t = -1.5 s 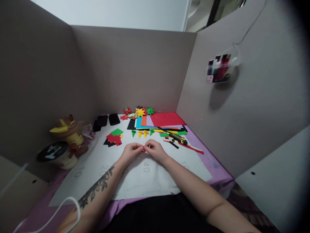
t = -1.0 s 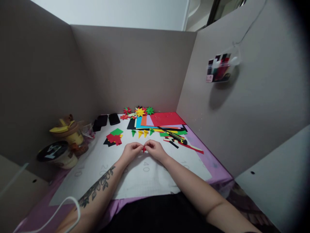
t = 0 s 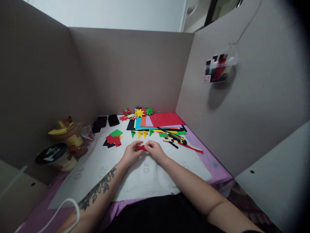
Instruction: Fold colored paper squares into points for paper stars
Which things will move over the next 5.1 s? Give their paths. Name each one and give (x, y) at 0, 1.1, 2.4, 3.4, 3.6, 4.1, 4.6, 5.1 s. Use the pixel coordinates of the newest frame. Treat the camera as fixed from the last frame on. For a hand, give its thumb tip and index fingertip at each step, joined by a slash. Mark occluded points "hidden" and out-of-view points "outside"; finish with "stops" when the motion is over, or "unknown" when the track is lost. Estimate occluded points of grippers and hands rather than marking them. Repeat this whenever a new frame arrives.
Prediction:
folded red paper point: (142, 148) (141, 150) (134, 143) stops
red paper square: (116, 141) (116, 141) (116, 142) (141, 152) (140, 154) (142, 150) stops
left hand: (143, 151)/(143, 143) (142, 147)/(139, 142) (115, 142)/(117, 139) (135, 153)/(140, 153) (136, 152)/(141, 154) (139, 155)/(144, 157) (137, 156)/(143, 158) (139, 156)/(145, 155)
right hand: (146, 147)/(146, 149) (144, 148)/(145, 150) (137, 141)/(138, 142) (145, 150)/(142, 151) (145, 153)/(143, 155) (148, 152)/(145, 154) (147, 150)/(147, 152) (146, 150)/(147, 152)

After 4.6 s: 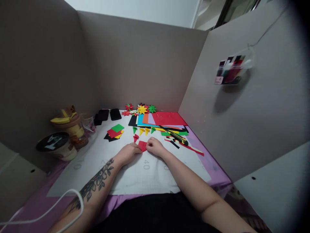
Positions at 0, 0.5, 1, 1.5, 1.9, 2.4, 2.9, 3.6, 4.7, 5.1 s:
left hand: (137, 152)/(143, 155) (140, 152)/(146, 152) (141, 153)/(145, 154) (139, 154)/(143, 157) (135, 147)/(140, 145) (140, 150)/(141, 152) (139, 147)/(139, 149) stops
right hand: (147, 147)/(148, 149) (147, 147)/(148, 149) (147, 146)/(147, 149) (148, 147)/(147, 145) (149, 146)/(147, 145) (147, 149)/(141, 151) (148, 151)/(143, 153) (146, 151)/(142, 152) (145, 148)/(144, 150) (144, 146)/(144, 149)

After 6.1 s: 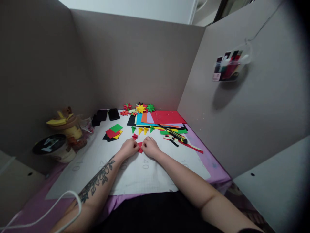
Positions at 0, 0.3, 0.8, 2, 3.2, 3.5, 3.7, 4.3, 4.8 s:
left hand: (138, 147)/(137, 150) (138, 147)/(137, 150) (139, 147)/(138, 146) (139, 147)/(138, 146) (133, 141)/(136, 140) (137, 149)/(137, 149) (137, 148)/(138, 148) (137, 150)/(137, 151) (139, 149)/(137, 152)
right hand: (143, 145)/(143, 147) (142, 146)/(143, 148) (145, 144)/(142, 144) (147, 149)/(143, 150) (143, 149)/(135, 145) (143, 148)/(141, 147) stops

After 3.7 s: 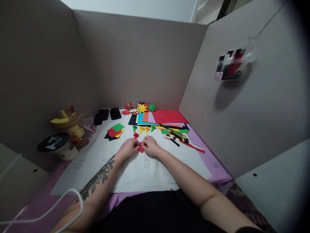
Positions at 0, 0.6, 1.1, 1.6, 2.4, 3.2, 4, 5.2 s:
red paper square: (141, 148) (141, 147) (141, 147) (142, 147) (142, 146) (143, 147) (142, 147) (145, 138)
left hand: (138, 147)/(139, 147) (138, 149)/(139, 150) (141, 148)/(139, 151) (139, 148)/(139, 149) (141, 149)/(139, 146) (141, 149)/(139, 147) (137, 146)/(139, 144) (140, 139)/(141, 135)
right hand: (143, 146)/(143, 147) (143, 146)/(143, 148) (143, 145)/(143, 147) (144, 146)/(144, 145) (147, 150)/(142, 152) (150, 146)/(146, 148) (150, 150)/(143, 152) (152, 140)/(147, 137)

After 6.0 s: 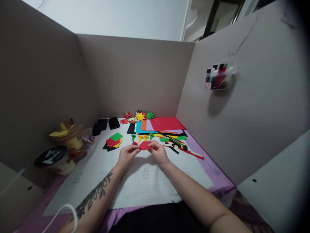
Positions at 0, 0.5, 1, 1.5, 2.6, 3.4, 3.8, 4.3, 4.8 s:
right hand: (148, 148)/(148, 147) (148, 147)/(150, 148) (148, 148)/(152, 150) (148, 147)/(151, 146) (150, 145)/(150, 147) (151, 147)/(150, 143) (149, 149)/(146, 147) (146, 151)/(142, 149) (143, 154)/(140, 153)

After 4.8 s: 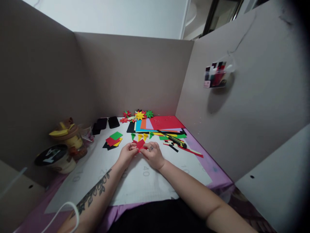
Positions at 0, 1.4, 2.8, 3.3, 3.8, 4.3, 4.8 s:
red paper square: (140, 145) (143, 154) (141, 154) stops
left hand: (140, 148)/(137, 146) (139, 160)/(144, 162) unknown
right hand: (143, 152)/(139, 152) (147, 153)/(147, 155) (142, 152)/(143, 152) stops

